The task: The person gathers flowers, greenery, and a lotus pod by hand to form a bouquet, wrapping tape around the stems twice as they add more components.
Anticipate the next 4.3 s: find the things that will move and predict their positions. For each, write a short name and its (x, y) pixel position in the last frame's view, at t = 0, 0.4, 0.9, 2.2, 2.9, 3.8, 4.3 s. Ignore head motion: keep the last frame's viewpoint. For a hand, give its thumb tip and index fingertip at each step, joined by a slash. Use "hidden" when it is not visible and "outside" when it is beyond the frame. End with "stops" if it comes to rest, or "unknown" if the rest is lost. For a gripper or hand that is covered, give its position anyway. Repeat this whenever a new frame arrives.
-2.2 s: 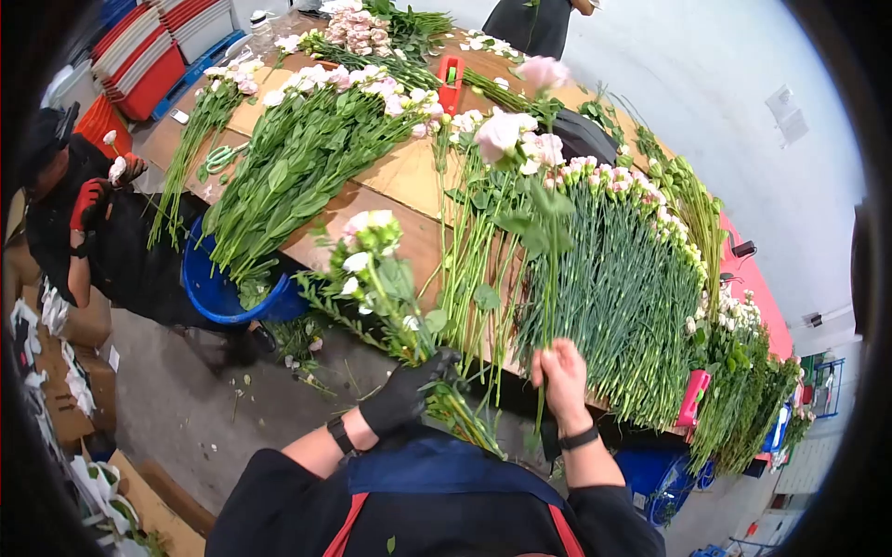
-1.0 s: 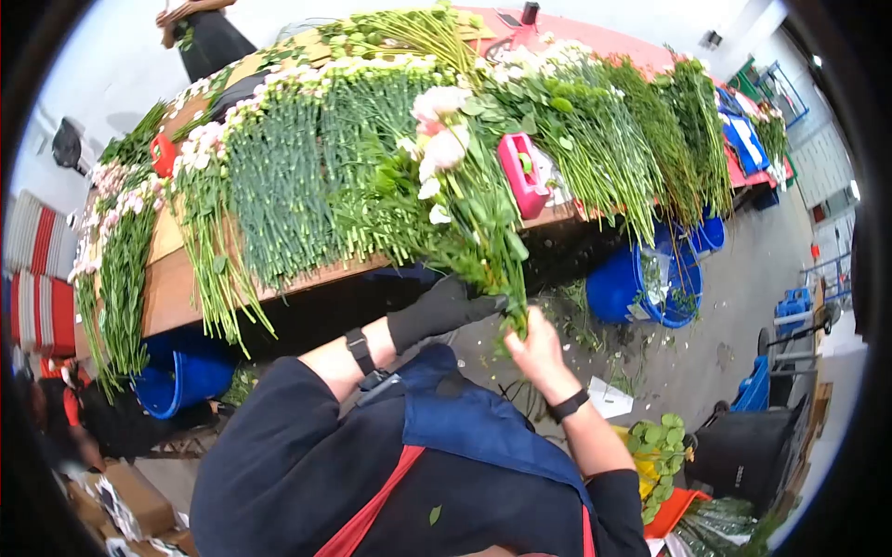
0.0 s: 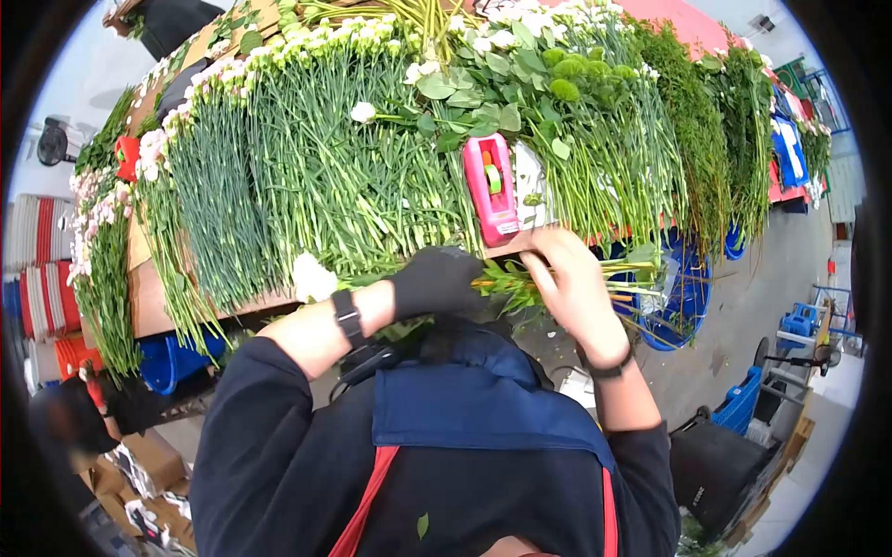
pink and white flower bouquet: (453, 290) (483, 257) (491, 293) (519, 279) (621, 194) (751, 126) (755, 122)
left hand: (489, 301)/(464, 280) (511, 269)/(493, 256) (546, 306)/(519, 283) (543, 279)/(505, 300) (643, 243)/(652, 209) (722, 158)/(728, 134) (709, 166)/(714, 141)
right hand: (537, 257)/(541, 246) (518, 255)/(517, 256) (533, 239)/(536, 210) (525, 273)/(527, 239) (710, 296)/(743, 264) (766, 158)/(775, 153) (762, 147)/(762, 150)

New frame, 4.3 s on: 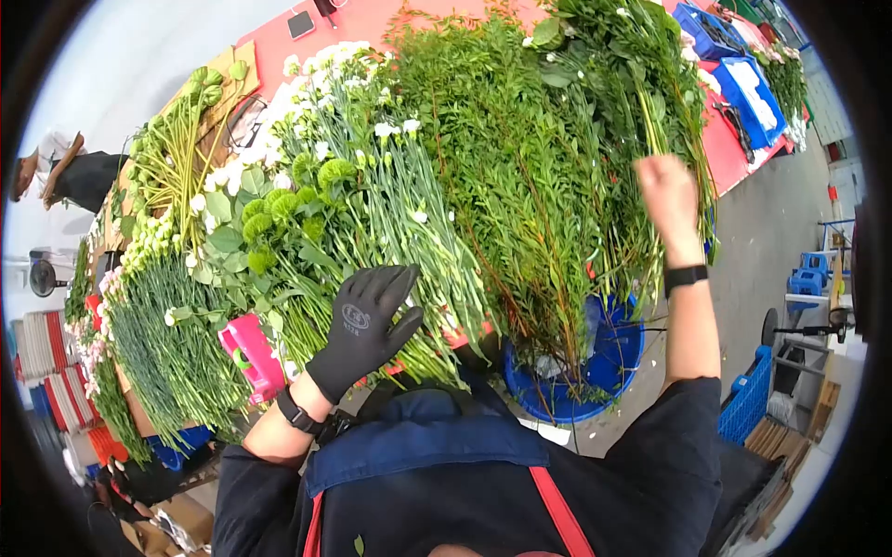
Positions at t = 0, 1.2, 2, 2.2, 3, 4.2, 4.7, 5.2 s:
green and white flower bouquet: hidden (220, 352) (245, 351) (244, 349) (256, 336) (244, 359) (210, 390) (202, 408)
white carnation stem: hidden (385, 243) (385, 243) (385, 243) (424, 236) (241, 362) (208, 388) hidden
left hand: (415, 314)/(416, 268) (240, 371)/(261, 359) (292, 394)/(299, 361) (266, 366)/(283, 345) (280, 360)/(300, 341) (293, 417)/(285, 400) (241, 419)/(247, 399) (209, 414)/(223, 400)
right hand: (640, 165)/(647, 165) (383, 343)/(397, 341) (313, 396)/(314, 386) (387, 305)/(403, 301) (450, 314)/(441, 311) (325, 417)/(327, 403) (279, 436)/(278, 417) (241, 433)/(246, 429)

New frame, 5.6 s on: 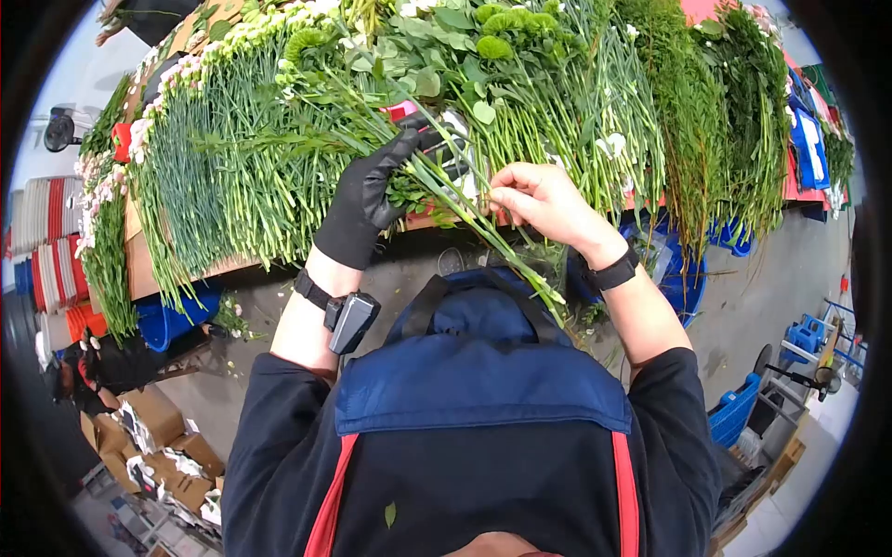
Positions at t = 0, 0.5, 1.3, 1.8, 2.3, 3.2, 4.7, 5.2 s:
green and white flower bouquet: (390, 143) (416, 127) (425, 115) (435, 107) (439, 106) (395, 140) (379, 126) (257, 187)
left hand: (414, 154)/(424, 129) (448, 114)/(470, 119) (488, 147)/(502, 134) (504, 141)/(516, 123) (470, 102)/(488, 103) (427, 119)/(452, 111) (456, 179)/(452, 120) (297, 225)/(282, 182)
right hand: (494, 195)/(489, 196) (533, 244)/(540, 235) (549, 241)/(555, 233) (556, 239)/(562, 240) (574, 224)/(567, 224) (534, 244)/(535, 243) (465, 171)/(462, 158) (322, 229)/(323, 221)

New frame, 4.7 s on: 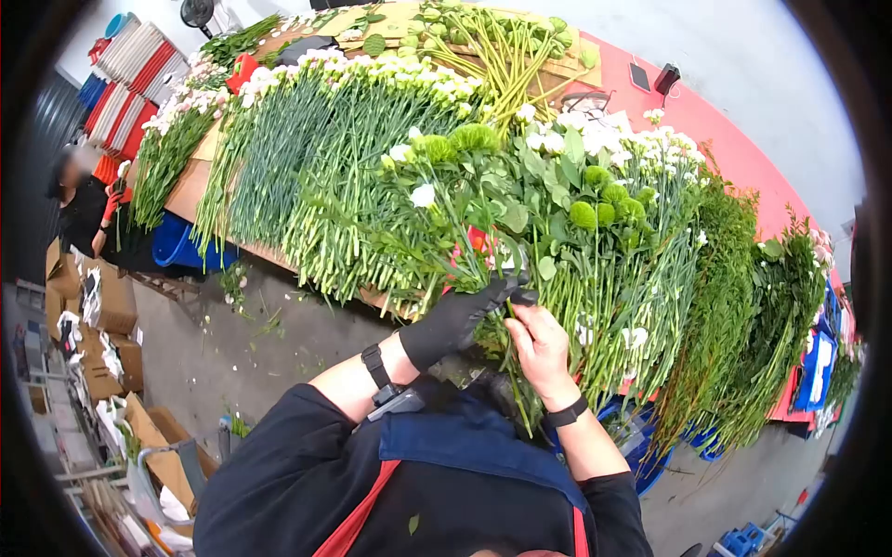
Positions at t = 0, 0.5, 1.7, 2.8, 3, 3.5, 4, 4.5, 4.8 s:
green and white flower bouquet: (467, 251) (340, 225) (341, 202) (344, 216) (331, 212) (325, 206) (282, 209) (260, 220) (229, 205)
white roses with leafy stems: (564, 188) (564, 188) (573, 213) (497, 198) (500, 192) (508, 105) (377, 184) (341, 207) (285, 195)
left hand: (501, 325)/(523, 281) (357, 280)/(366, 241) (374, 215)/(400, 223) (387, 288)/(399, 222) (374, 284)/(385, 220) (358, 223)/(397, 227) (300, 318)/(301, 237) (262, 268)/(283, 255) (234, 240)/(246, 216)
right hand: (511, 321)/(514, 311) (376, 298)/(380, 292) (558, 249)/(562, 250) (503, 234)/(508, 223) (513, 221)/(519, 215) (454, 177)/(454, 165) (314, 271)/(320, 267) (254, 300)/(272, 297) (286, 332)/(306, 315)

